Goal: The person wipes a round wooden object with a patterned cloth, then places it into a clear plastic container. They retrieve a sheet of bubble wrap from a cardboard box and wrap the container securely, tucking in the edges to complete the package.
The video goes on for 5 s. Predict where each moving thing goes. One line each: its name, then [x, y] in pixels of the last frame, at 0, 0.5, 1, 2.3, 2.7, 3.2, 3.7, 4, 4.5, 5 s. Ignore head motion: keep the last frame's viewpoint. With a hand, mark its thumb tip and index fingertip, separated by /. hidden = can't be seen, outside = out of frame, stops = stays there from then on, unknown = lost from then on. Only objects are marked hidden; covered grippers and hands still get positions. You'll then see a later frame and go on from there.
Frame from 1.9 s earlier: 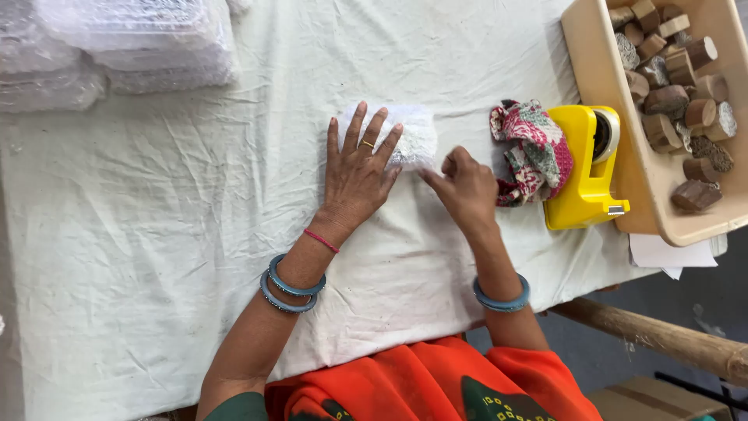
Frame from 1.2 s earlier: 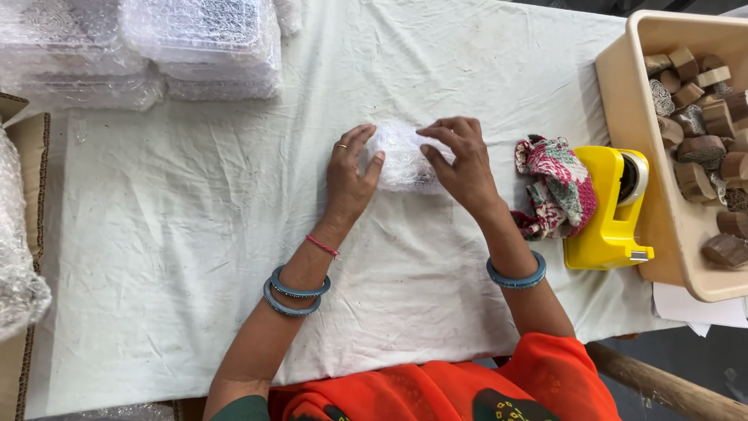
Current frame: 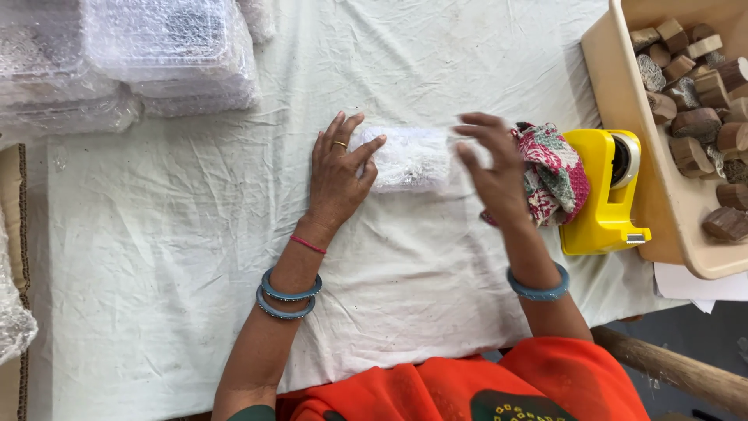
bubble-wrapped plastic container: [403, 159] [405, 161] [409, 161] [393, 158] [395, 159] [398, 159] [395, 160] [391, 161] stops
strip of clear tape: hidden [654, 221] [642, 222] [385, 120] [377, 124] [382, 135] [387, 133] hidden hidden hidden
left hand: [367, 162]/[383, 142] [375, 153]/[383, 142] [381, 153]/[385, 134] [371, 151]/[345, 102] [373, 151]/[355, 102] [374, 149]/[377, 129] [377, 147]/[377, 132] [385, 154]/[376, 132] stops
right hand: [453, 147]/[453, 133] [664, 219]/[664, 214] [642, 221]/[640, 220] [389, 119]/[395, 126] [383, 130]/[392, 115] [384, 137]/[401, 134] [394, 138]/[410, 137] [391, 153]/[392, 142] [387, 151]/[384, 137] [392, 140]/[394, 138]

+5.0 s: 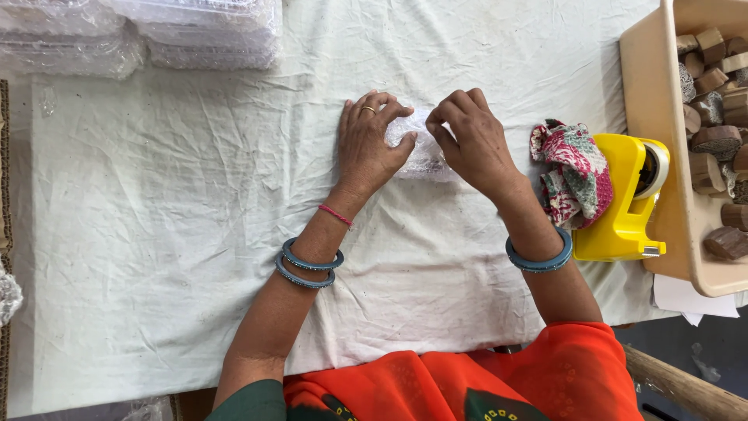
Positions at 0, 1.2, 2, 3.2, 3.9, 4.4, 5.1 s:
bubble-wrapped plastic container: [420, 145] [437, 129] [420, 129] outside outside outside hidden
left hand: [415, 137]/[410, 114] [364, 108]/[370, 98] [393, 115]/[384, 71] outside outside outside [305, 135]/[301, 110]
right hand: [431, 126]/[433, 124] [454, 176]/[458, 158] [427, 170]/[448, 98] outside outside outside [413, 231]/[402, 215]

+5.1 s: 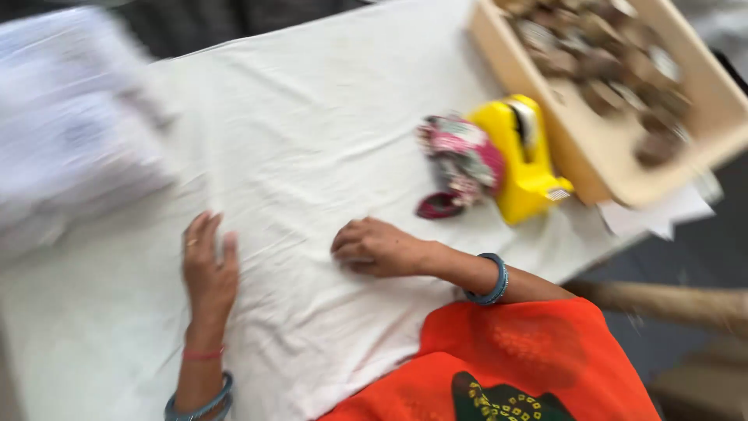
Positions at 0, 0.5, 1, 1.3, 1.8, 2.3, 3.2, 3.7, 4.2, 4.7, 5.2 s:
pink and green patterned cloth: [459, 164] [459, 164] [459, 164] [459, 164] [459, 164] [459, 164] [312, 233] [315, 244] [339, 241] [359, 230] [356, 256]
round carved wooden block: [598, 64] [598, 64] [598, 64] [598, 64] [609, 79] [375, 216] [340, 221] [327, 232] [315, 241] [315, 244] [338, 230]
left hand: [229, 234]/[220, 217] [257, 232]/[254, 216] [254, 244]/[249, 223] [254, 244]/[247, 223] [253, 237]/[247, 216] [329, 207]/[357, 194] [300, 220]/[328, 207] [289, 220]/[324, 213] [286, 221]/[328, 214] [273, 220]/[327, 213] [324, 227]/[341, 217]
right hand: [353, 272]/[338, 262] [559, 164]/[560, 156] [628, 72]/[660, 42] [602, 97]/[612, 76] [591, 94]/[612, 79] [383, 205]/[374, 195] [328, 275]/[318, 251] [336, 275]/[314, 258] [354, 269]/[338, 256] [365, 208]/[358, 198] [338, 254]/[348, 202]

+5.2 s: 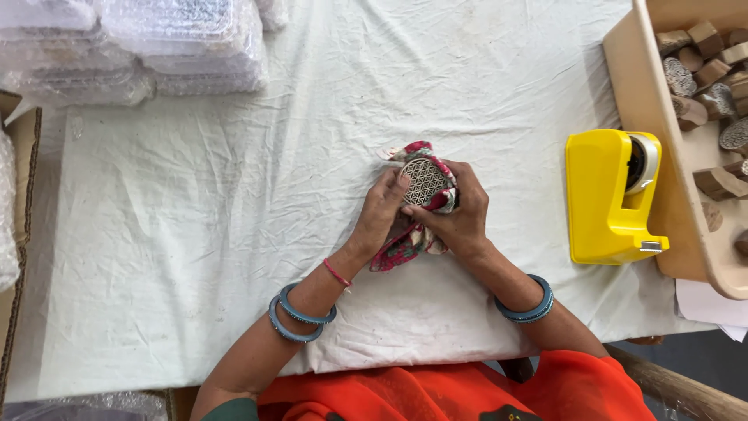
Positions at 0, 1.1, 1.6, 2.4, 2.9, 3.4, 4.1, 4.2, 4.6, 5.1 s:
pink and green patterned cloth: [421, 216] [439, 208] [447, 225] [413, 198] [447, 191] [437, 200] [447, 198] [434, 212] [430, 212] [439, 192]
round carved wooden block: [422, 182] [433, 177] [430, 193] [403, 139] [428, 160] [428, 159] [426, 176] [411, 170] [413, 157] [405, 149]
left hand: [404, 176]/[418, 174] [422, 192]/[429, 181] [418, 196]/[430, 163] [412, 150]/[392, 110] [439, 189]/[415, 106] [412, 161]/[417, 141] [418, 169]/[422, 129] [408, 159]/[404, 120] [405, 148]/[418, 133] [381, 134]/[407, 125]
right hand: [403, 207]/[436, 161] [417, 201]/[456, 150] [465, 183]/[445, 166] [416, 193]/[419, 178] [456, 141]/[439, 140] [460, 144]/[445, 134] [453, 139]/[444, 126] [420, 169]/[427, 130] [415, 175]/[433, 133] [458, 137]/[462, 136]

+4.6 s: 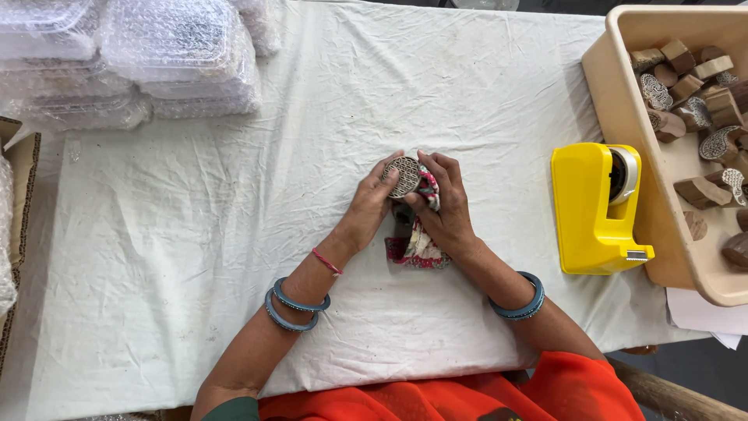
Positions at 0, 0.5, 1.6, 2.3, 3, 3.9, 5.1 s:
pink and green patterned cloth: [421, 228] [431, 210] [410, 233] [432, 214] [426, 224] [423, 227] [414, 241]
round carved wooden block: [402, 177] [394, 169] [386, 169] [410, 171] [399, 182] [394, 172] [377, 162]
left hand: [394, 169]/[407, 154] [370, 155]/[395, 146] [389, 170]/[387, 161] [419, 189]/[385, 140] [392, 174]/[379, 153] [382, 168]/[383, 154] [384, 172]/[363, 140]
right hand: [404, 193]/[419, 153] [444, 156]/[448, 155] [403, 214]/[398, 199] [433, 167]/[429, 158] [418, 184]/[419, 150] [415, 182]/[418, 157] [385, 258]/[374, 218]

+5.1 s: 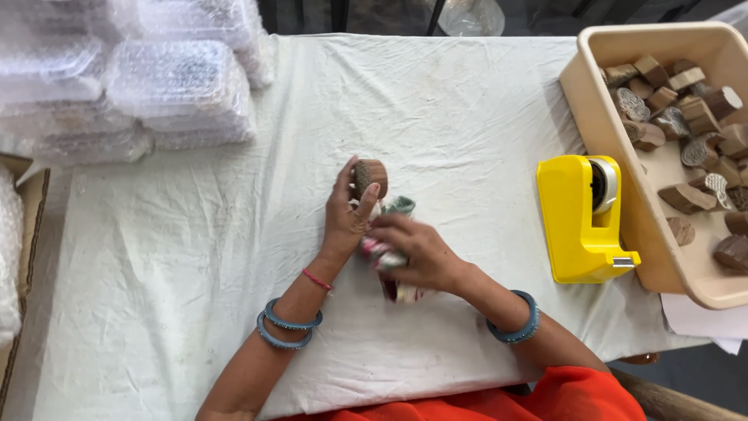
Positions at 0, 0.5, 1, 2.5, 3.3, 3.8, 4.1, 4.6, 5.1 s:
pink and green patterned cloth: [395, 251] [425, 259] stops
round carved wooden block: [369, 179] [401, 196] [458, 162] [469, 152] stops
clear plastic container: hidden hidden hidden hidden outside outside outside [265, 226] [412, 206]
left hand: [376, 187]/[356, 158] [414, 217]/[388, 158] [400, 200]/[393, 174] [267, 238]/[257, 207] outside outside unknown
right hand: [379, 271]/[367, 232] [409, 197]/[407, 175] [467, 156]/[465, 146] [438, 220]/[430, 195] [309, 238]/[302, 227] [346, 218]/[338, 208] [338, 219]/[330, 209] [353, 225]/[347, 180] [424, 209]/[442, 149]

